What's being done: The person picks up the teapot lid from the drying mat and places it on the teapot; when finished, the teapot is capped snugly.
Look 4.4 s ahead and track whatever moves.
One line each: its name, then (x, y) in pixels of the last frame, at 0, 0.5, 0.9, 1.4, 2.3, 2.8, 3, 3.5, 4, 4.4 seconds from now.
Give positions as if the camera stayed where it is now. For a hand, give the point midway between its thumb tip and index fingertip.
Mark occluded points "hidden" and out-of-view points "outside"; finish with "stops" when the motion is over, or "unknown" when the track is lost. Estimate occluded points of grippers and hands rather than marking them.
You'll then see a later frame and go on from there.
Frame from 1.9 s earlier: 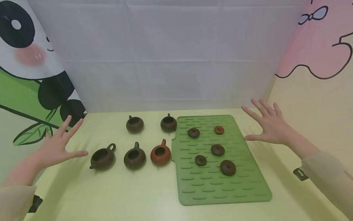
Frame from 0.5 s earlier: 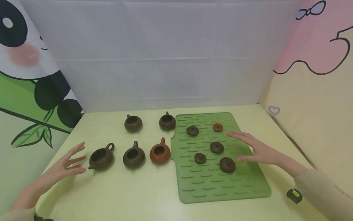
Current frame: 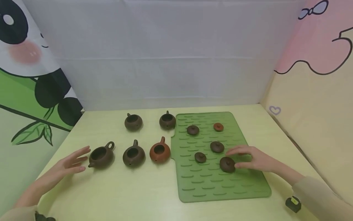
large dark brown teapot lid: (227, 164) (227, 164) (227, 164) (227, 164) (208, 132) (181, 120) (170, 117) (141, 117) (114, 126) (99, 141)
left hand: (83, 156) (89, 157) stops
right hand: (225, 160) (224, 161) (222, 161) (222, 161) (203, 130) (177, 117) (166, 114) (139, 114) (111, 122) (96, 136)

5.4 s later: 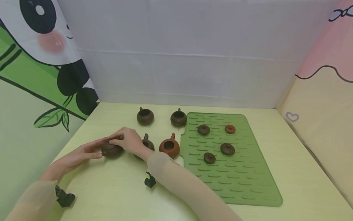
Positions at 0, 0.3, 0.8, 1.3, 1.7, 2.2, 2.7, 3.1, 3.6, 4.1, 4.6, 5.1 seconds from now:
left hand: (101, 145) (101, 146) (102, 146) (98, 137) (108, 131) (132, 144) (136, 147) stops
right hand: (105, 140) (105, 140) (108, 138) (124, 132) (147, 126) (181, 123) (200, 135) (214, 139) (217, 144) (207, 153) (206, 156) (203, 154)

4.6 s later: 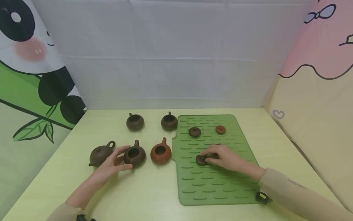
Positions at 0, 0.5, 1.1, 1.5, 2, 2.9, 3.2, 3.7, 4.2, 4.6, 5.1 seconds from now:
small dark brown teapot lid: (201, 160) (199, 159) (180, 139) (159, 131) (141, 135) (132, 149) (133, 151) stops
right hand: (197, 158) (195, 156) (176, 138) (157, 130) (139, 134) (129, 147) (130, 150) (129, 151) (128, 151) (131, 146) (150, 128)

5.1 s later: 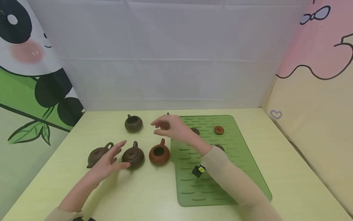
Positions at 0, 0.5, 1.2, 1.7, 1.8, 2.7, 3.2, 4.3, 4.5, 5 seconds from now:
red clay teapot lid: (219, 130) (219, 130) (219, 130) (219, 130) (219, 130) (219, 130) (219, 130) (189, 126) (179, 128) (162, 142)
left hand: (124, 151) (139, 144) (152, 147) (151, 151) (152, 152) (152, 153) (152, 153) stops
right hand: (149, 129) (171, 111) (196, 102) (213, 108) (214, 113) (214, 126) (213, 128) (185, 125) (175, 127) (158, 140)

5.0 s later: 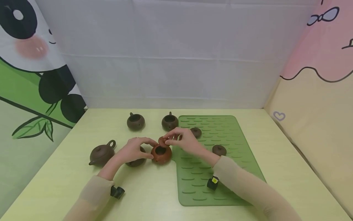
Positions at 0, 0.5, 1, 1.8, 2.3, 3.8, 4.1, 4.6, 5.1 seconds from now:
red clay teapot lid: (164, 142) (160, 149) stops
left hand: (151, 150) (152, 150) (151, 150) (148, 144) (134, 114) unknown
right hand: (160, 139) (154, 147) (155, 148) (155, 148) (155, 149) (174, 125) (189, 113) (194, 116) (190, 127)

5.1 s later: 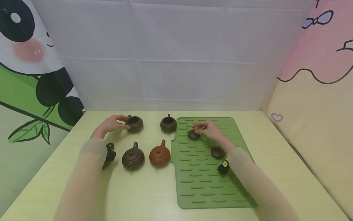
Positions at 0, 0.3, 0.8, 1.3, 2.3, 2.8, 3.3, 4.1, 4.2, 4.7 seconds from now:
dark brown teapot lid: (194, 134) (193, 134) (193, 130) (173, 110) (136, 104) (132, 115) (133, 119) stops
right hand: (189, 129) (189, 131) (188, 126) (170, 107) (133, 101) (129, 111) (128, 115) (129, 117) (129, 117) (129, 114)

